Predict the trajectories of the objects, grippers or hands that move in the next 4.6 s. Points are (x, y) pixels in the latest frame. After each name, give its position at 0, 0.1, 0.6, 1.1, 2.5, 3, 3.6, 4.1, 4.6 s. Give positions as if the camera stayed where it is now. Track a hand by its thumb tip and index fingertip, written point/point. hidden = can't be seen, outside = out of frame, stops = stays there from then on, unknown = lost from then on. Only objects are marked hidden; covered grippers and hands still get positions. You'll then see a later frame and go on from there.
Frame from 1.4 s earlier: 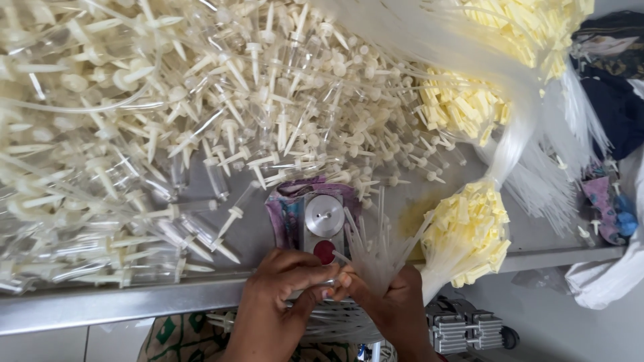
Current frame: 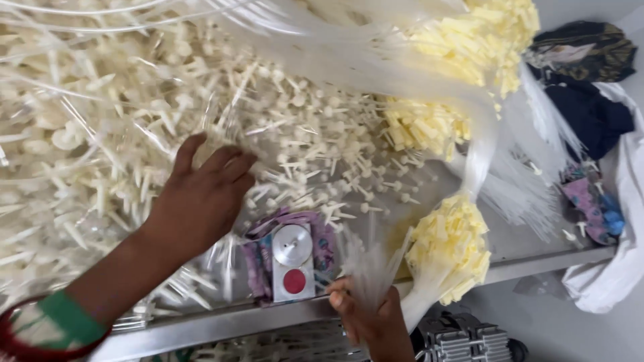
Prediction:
bundle of clear plastic tubes: (369, 274) (369, 269) (352, 260) (358, 271) (334, 289) (363, 286) (346, 297) (372, 281) (365, 292)
clear drip chamber with white spike: hidden hidden hidden hidden hidden (306, 314) (284, 321) hidden hidden
clear drip chamber with white spike: hidden hidden hidden hidden hidden hidden hidden (249, 298) (306, 316)
left hand: (236, 203)/(252, 179) (206, 222)/(226, 204) (224, 318)/(239, 294) (281, 311)/(285, 286) (254, 279)/(245, 267) (303, 320)/(314, 300) (298, 320)/(299, 316) (234, 290)/(250, 263) (301, 324)/(313, 307)
right hand: (338, 295)/(337, 290) (339, 290)/(336, 285) (328, 285)/(329, 285) (326, 297)/(327, 293) (325, 304)/(328, 285) (330, 309)/(329, 298) (320, 326)/(323, 323) (333, 303)/(336, 297) (327, 314)/(328, 306)

